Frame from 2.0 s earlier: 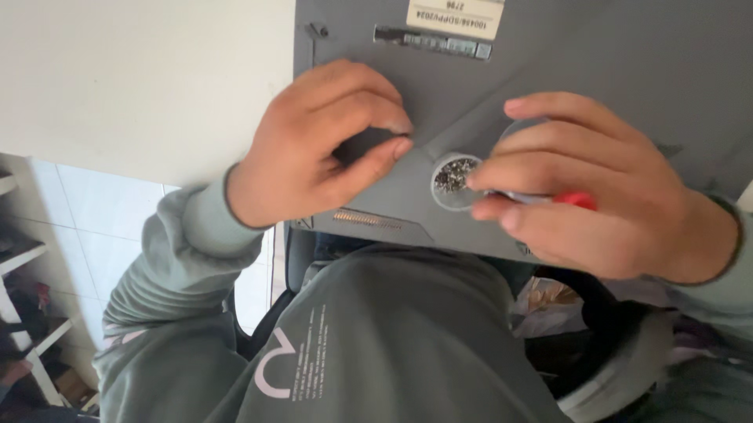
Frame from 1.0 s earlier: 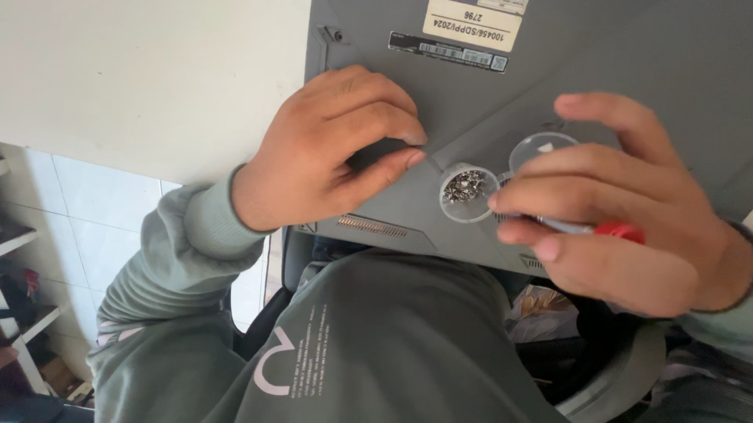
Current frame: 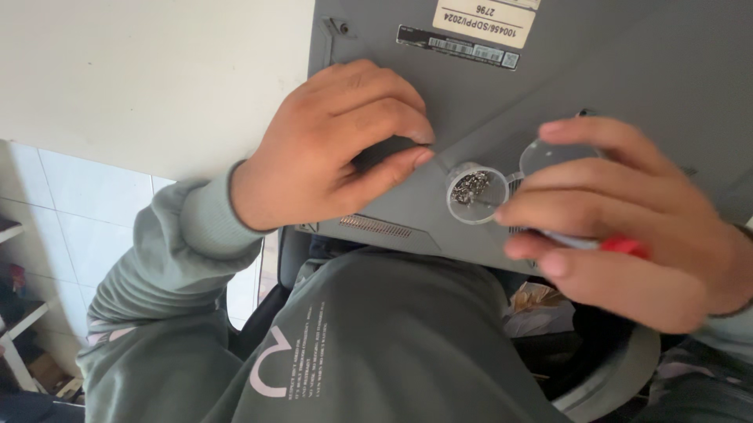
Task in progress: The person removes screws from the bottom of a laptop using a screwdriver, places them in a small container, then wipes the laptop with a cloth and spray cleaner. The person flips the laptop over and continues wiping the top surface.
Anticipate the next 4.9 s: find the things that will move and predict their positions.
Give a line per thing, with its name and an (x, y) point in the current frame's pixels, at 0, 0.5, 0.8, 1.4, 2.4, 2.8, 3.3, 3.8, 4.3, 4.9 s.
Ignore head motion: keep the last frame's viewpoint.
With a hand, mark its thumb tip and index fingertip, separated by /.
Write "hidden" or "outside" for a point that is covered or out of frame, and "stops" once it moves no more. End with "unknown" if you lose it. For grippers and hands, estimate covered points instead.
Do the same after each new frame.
red-capped precision screwdriver: (567, 236) (565, 223) (590, 232) (599, 223) (574, 204) (590, 204) (588, 202) (614, 217) (647, 228) (571, 211)
left hand: (422, 156)/(419, 139) (425, 155)/(422, 138) (422, 156)/(419, 138) (437, 180)/(441, 156) (458, 188)/(462, 166) (456, 182)/(461, 160) (456, 185)/(462, 161) (461, 194)/(468, 174) (456, 205)/(470, 190) (459, 200)/(472, 183)
right hand: (518, 248)/(551, 254) (504, 226)/(550, 243) (534, 236)/(563, 247) (531, 235)/(583, 240) (524, 218)/(556, 204) (533, 221)/(581, 204) (537, 217)/(572, 205) (542, 236)/(579, 230) (569, 232)/(587, 226) (515, 227)/(544, 221)

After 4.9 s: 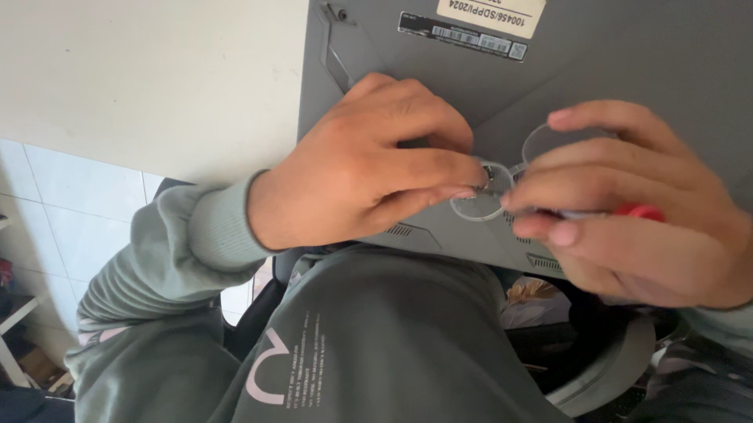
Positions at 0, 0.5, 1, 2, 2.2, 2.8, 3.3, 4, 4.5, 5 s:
red-capped precision screwdriver: (582, 214) (618, 219) (574, 220) (591, 223) (572, 233) (565, 232) (605, 244) (590, 242) (617, 240) (586, 238)
left hand: (462, 199)/(476, 183) (464, 202)/(476, 183) (461, 200)/(475, 183) (461, 200)/(473, 181) (459, 200)/(474, 180) (460, 198)/(468, 177) (462, 198)/(470, 177) (460, 198)/(469, 177) (461, 193)/(469, 172) (457, 190)/(464, 165)
right hand: (520, 228)/(556, 227) (529, 220)/(571, 227) (526, 234)/(560, 238) (510, 236)/(548, 245) (514, 242)/(550, 251) (520, 248)/(562, 254) (522, 249)/(551, 252) (518, 248)/(544, 253) (539, 248)/(562, 246) (520, 254)/(557, 257)

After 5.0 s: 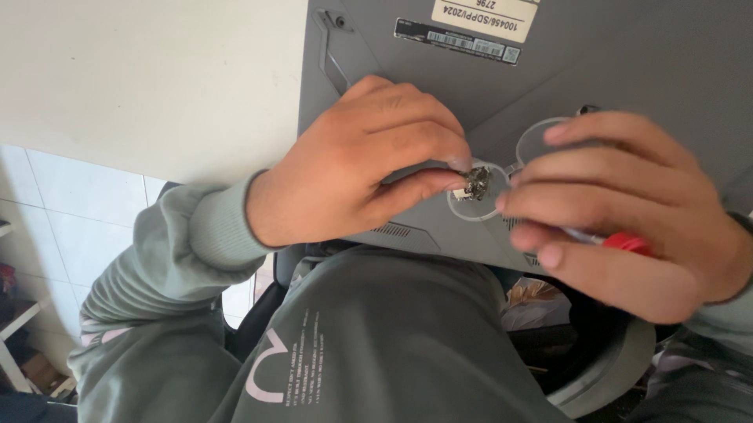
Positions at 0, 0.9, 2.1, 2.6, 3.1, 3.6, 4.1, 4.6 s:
red-capped precision screwdriver: (582, 235) (597, 230) (595, 224) (618, 224) (667, 231) (638, 200) outside outside
small clear screw container with hinged lid: (478, 190) (478, 190) (478, 192) (478, 191) (478, 191) (475, 184) (465, 157) (462, 137)
left hand: (455, 190)/(461, 164) (454, 188)/(455, 165) (455, 189)/(455, 165) (452, 164)/(447, 162) (443, 172)/(444, 158) (451, 208)/(474, 171) (423, 171)/(450, 130) (441, 167)/(480, 63)
right hand: (518, 252)/(554, 254) (523, 246)/(540, 240) (517, 239)/(546, 242) (542, 227)/(580, 232) (607, 229)/(659, 247) (630, 186)/(702, 152) outside outside

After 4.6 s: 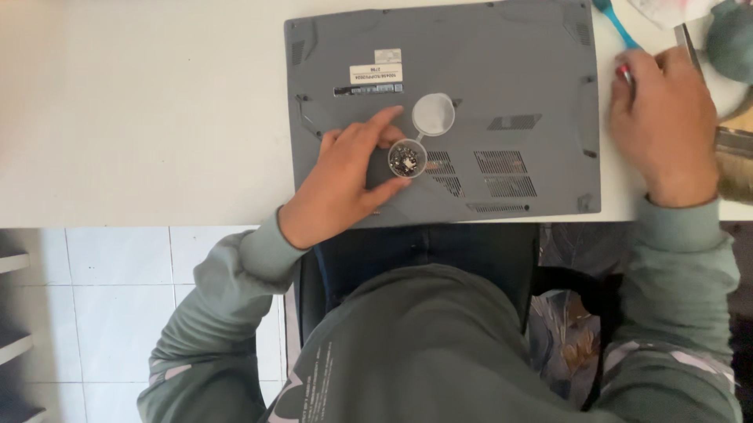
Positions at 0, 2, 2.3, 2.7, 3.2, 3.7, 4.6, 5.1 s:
red-capped precision screwdriver: (627, 78) hidden (654, 93) stops
small clear screw container with hinged lid: (407, 159) (157, 59) (167, 55) stops
white wiping cloth: hidden hidden hidden hidden hidden (695, 29) (456, 154) (444, 146)
left hand: (404, 188)/(397, 110) (169, 87)/(125, 46) (219, 116)/(158, 66) (396, 132)/(405, 92) (324, 137)/(327, 116) (393, 147)/(395, 115) (422, 157)/(442, 133) (408, 158)/(419, 112)
right hand: (620, 85)/(631, 63) (666, 77)/(662, 53) (642, 95)/(623, 88) (726, 225)/(637, 152) unknown

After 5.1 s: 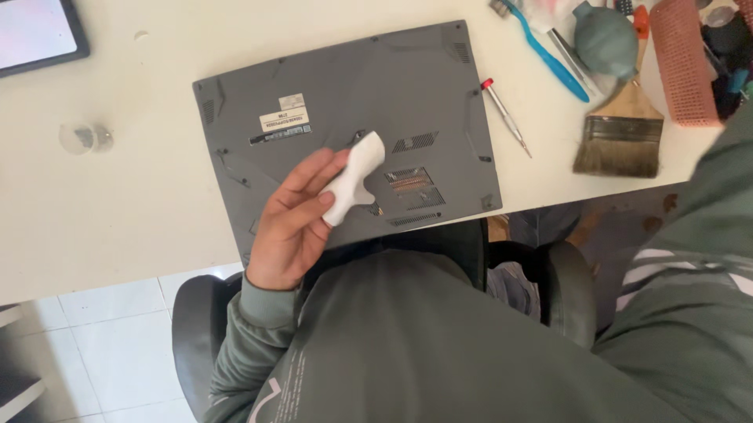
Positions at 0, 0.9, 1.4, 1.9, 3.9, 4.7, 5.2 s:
white wiping cloth: (355, 179) (398, 183) (404, 188) (408, 193) (464, 254) (468, 161) (455, 193)
left hand: (324, 196)/(329, 152) (376, 209)/(388, 147) (383, 213)/(402, 166) (387, 221)/(407, 170) (423, 268)/(464, 224) (215, 195)/(230, 152) (208, 216)/(216, 187)

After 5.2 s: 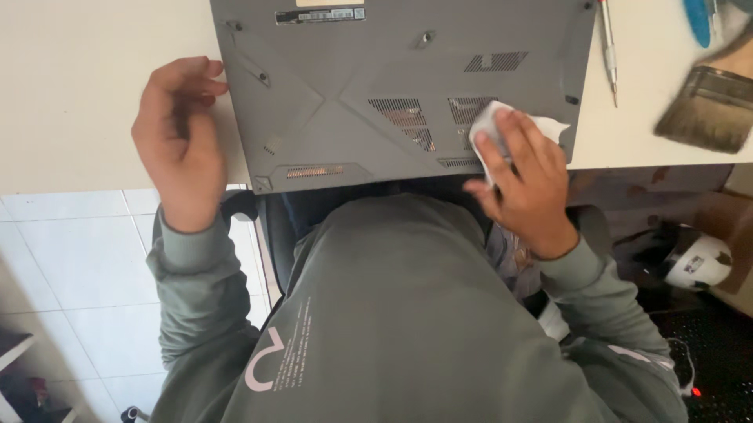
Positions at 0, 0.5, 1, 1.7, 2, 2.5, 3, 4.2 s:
gray laptop: (406, 73) (406, 73) (406, 73) (406, 73) (406, 73) (406, 73) (412, 44) outside
white wiping cloth: (500, 132) (367, 147) (345, 133) (296, 72) (288, 114) (361, 166) (577, 96) (666, 39)
left hand: (193, 112)/(207, 73) (213, 103)/(210, 55) (190, 107)/(190, 59) (180, 95)/(178, 59) (176, 93)/(170, 53) (182, 91)/(155, 38) (240, 70)/(197, 14) (193, 15)/outside
right hand: (469, 179)/(487, 134) (374, 235)/(386, 128) (359, 208)/(329, 93) (320, 142)/(287, 65) (307, 152)/(261, 79) (407, 174)/(380, 163) (582, 56)/(611, 16) outside

